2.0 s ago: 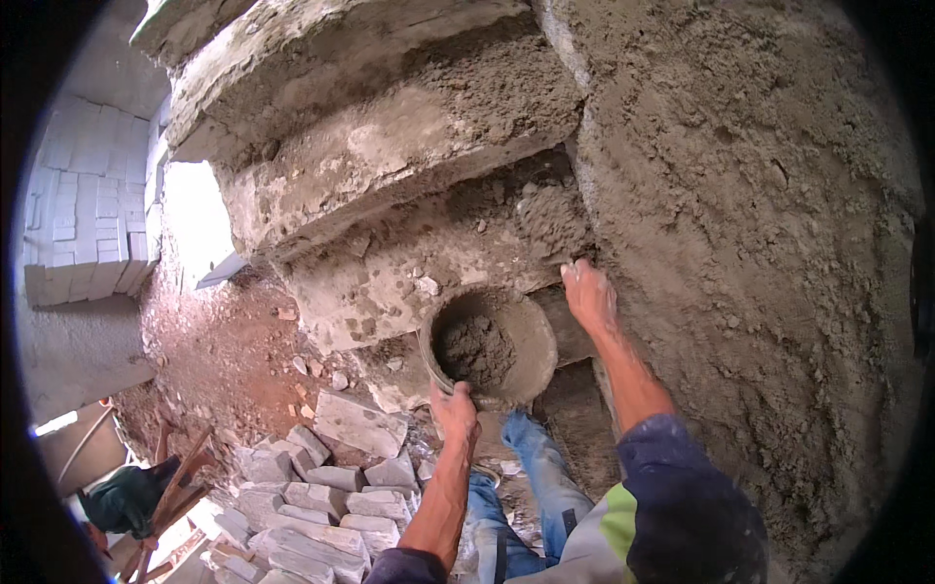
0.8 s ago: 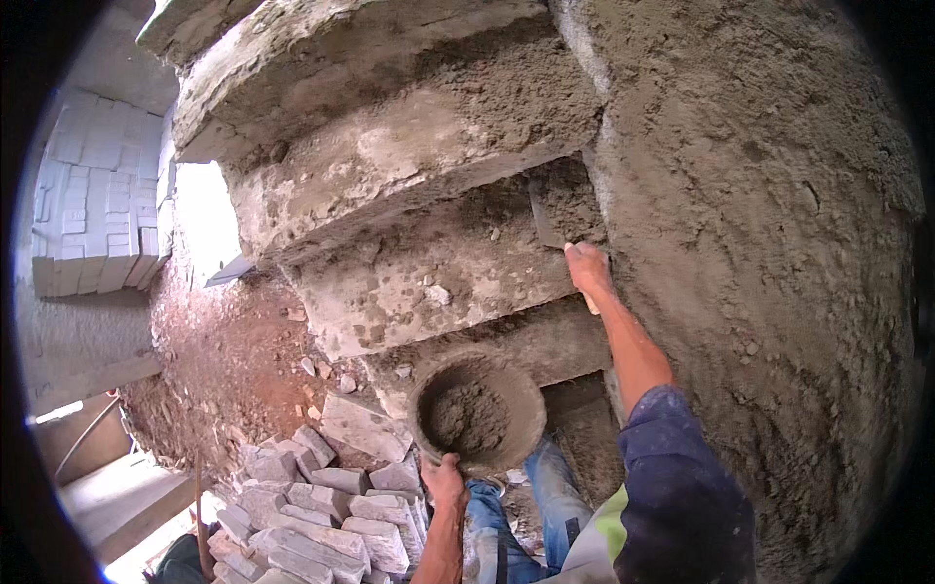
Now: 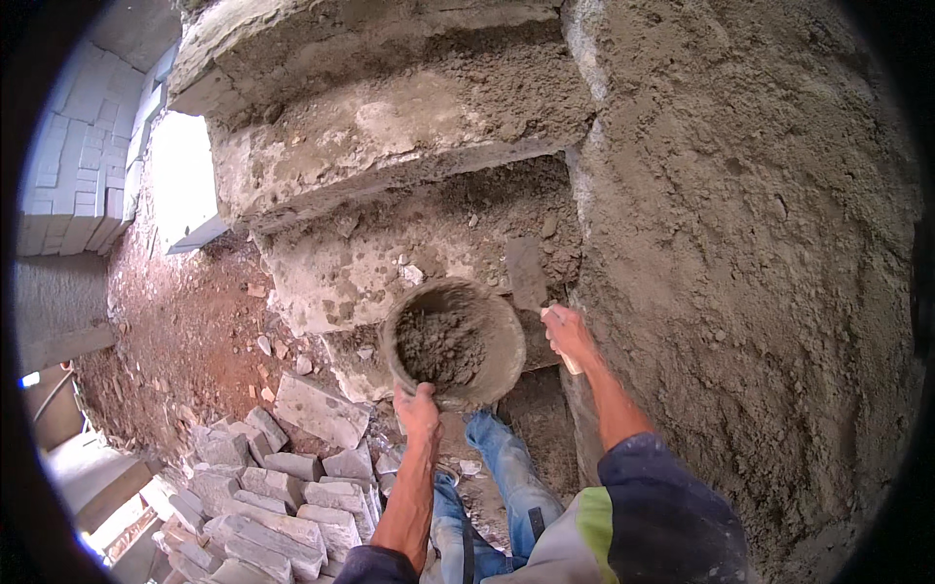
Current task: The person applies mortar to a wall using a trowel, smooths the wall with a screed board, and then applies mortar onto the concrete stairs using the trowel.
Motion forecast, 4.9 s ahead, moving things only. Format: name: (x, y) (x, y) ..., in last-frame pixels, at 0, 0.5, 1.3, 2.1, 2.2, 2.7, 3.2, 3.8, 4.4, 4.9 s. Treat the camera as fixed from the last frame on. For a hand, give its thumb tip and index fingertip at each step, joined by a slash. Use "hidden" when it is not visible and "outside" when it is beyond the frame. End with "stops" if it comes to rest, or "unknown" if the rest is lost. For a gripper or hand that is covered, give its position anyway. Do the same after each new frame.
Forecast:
mortar-caked bucket: (454, 345) (439, 384) (458, 365) (438, 394) (436, 379) (388, 297) (340, 65) (361, 75) (376, 61) (357, 73)
wooden-handled trowel: (533, 289) (551, 303) (563, 275) (538, 241) (514, 288) (492, 103) (486, 169) (516, 134) (559, 65) (548, 125)
left hand: (428, 387)/(413, 369) (417, 426)/(402, 406) (433, 411)/(419, 389) (413, 437)/(397, 417) (410, 427)/(394, 405) (323, 370)/(308, 327) (266, 132)/(262, 110) (295, 102)/(291, 92) (319, 94)/(315, 80) (299, 110)/(298, 96)
right hand: (544, 315)/(548, 311) (560, 320)/(563, 330) (561, 300)/(571, 301) (545, 288)/(555, 284) (548, 317)/(559, 312) (498, 130)/(508, 134) (500, 177)/(504, 198) (541, 148)/(548, 170) (568, 105)/(582, 116) (553, 137)/(562, 152)

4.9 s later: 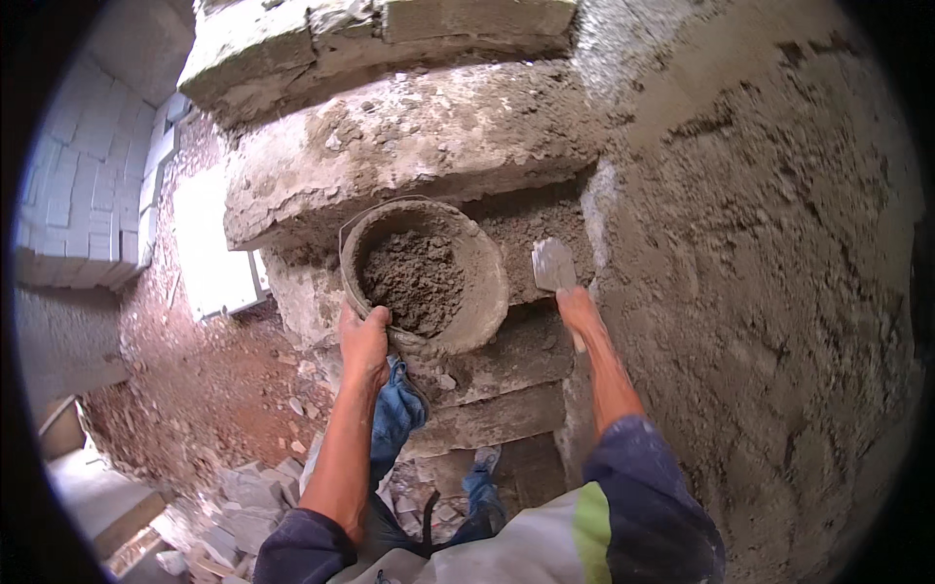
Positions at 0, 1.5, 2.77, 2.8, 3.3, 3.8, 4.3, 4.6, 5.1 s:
mortar-caked bucket: (424, 276) (413, 287) (430, 272) (433, 270) (436, 262) (431, 273) (434, 281) (437, 291) (417, 294)
wooden-handled trowel: (558, 277) (544, 256) (577, 237) (574, 234) (542, 131) (554, 138) (573, 359) (525, 464) (545, 378)
left hand: (384, 313)/(373, 287) (374, 329)/(365, 309) (401, 308)/(387, 282) (404, 307)/(389, 280) (410, 289)/(388, 257) (406, 299)/(387, 273) (412, 315)/(392, 289) (415, 328)/(396, 302) (378, 333)/(383, 335)
right hand: (561, 292)/(567, 298) (553, 267)/(556, 282) (577, 275)/(589, 280) (577, 278)/(590, 282) (559, 142)/(569, 162) (568, 184)/(580, 181) (562, 406)/(572, 400) (523, 484)/(532, 480) (542, 396)/(542, 398)

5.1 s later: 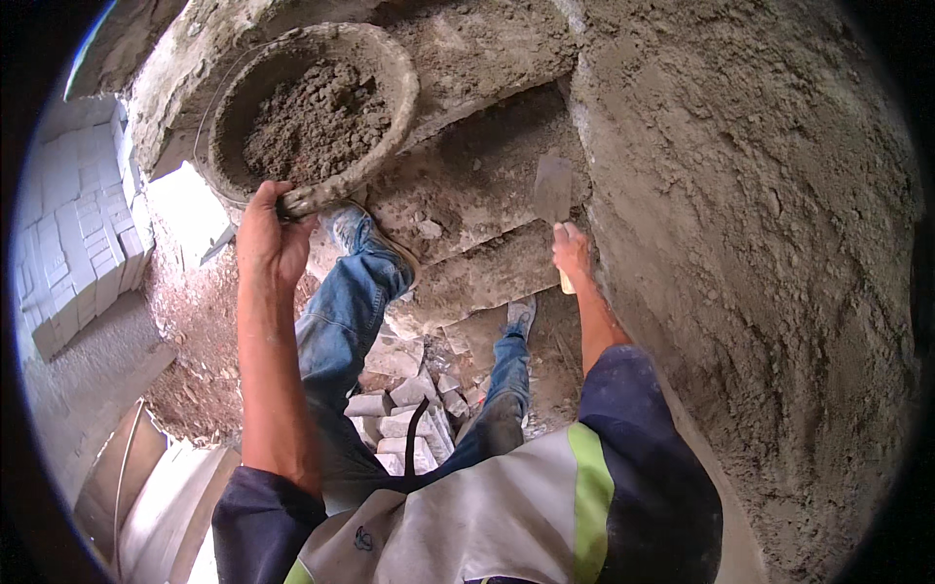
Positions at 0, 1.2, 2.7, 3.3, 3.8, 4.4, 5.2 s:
mortar-caked bucket: (313, 120) (318, 113) (319, 114) (324, 108) (310, 109) (316, 100) (409, 245)
wooden-handled trowel: (555, 203) (562, 157) (540, 153) (554, 155) (564, 165) (477, 9) (596, 397)
left hand: (276, 183)/(285, 183) (273, 177)/(279, 178) (270, 181)/(274, 180) (274, 171)/(278, 172) (285, 162)/(287, 160) (298, 150)/(289, 146) (380, 293)/(350, 254)
right hand: (554, 226)/(556, 230) (571, 201)/(586, 194) (551, 187)/(559, 187) (562, 184)/(569, 186) (567, 201)/(578, 201) (437, 60)/(471, 39) (625, 424)/(637, 416)

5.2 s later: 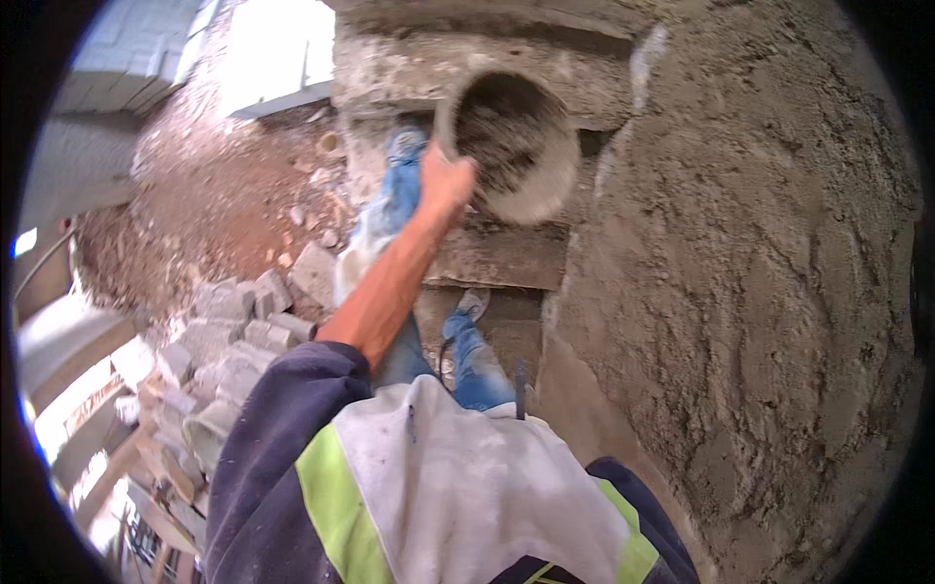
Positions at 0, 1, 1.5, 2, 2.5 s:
mortar-caked bucket: (507, 147) (411, 354) (341, 408) (403, 472) (490, 469)
wooden-handled trowel: (522, 391) (513, 304) (338, 402) (384, 462) (463, 472)
left hand: (468, 165)/(460, 134) (404, 378)/(384, 363) (359, 430)/(345, 425) (422, 480)/(432, 480) (497, 471)/(509, 464)
right hand: (541, 423)/(551, 422) (538, 349)/(541, 321) (349, 410)/(345, 387) (439, 267)/(435, 251) (398, 294)/(397, 284)

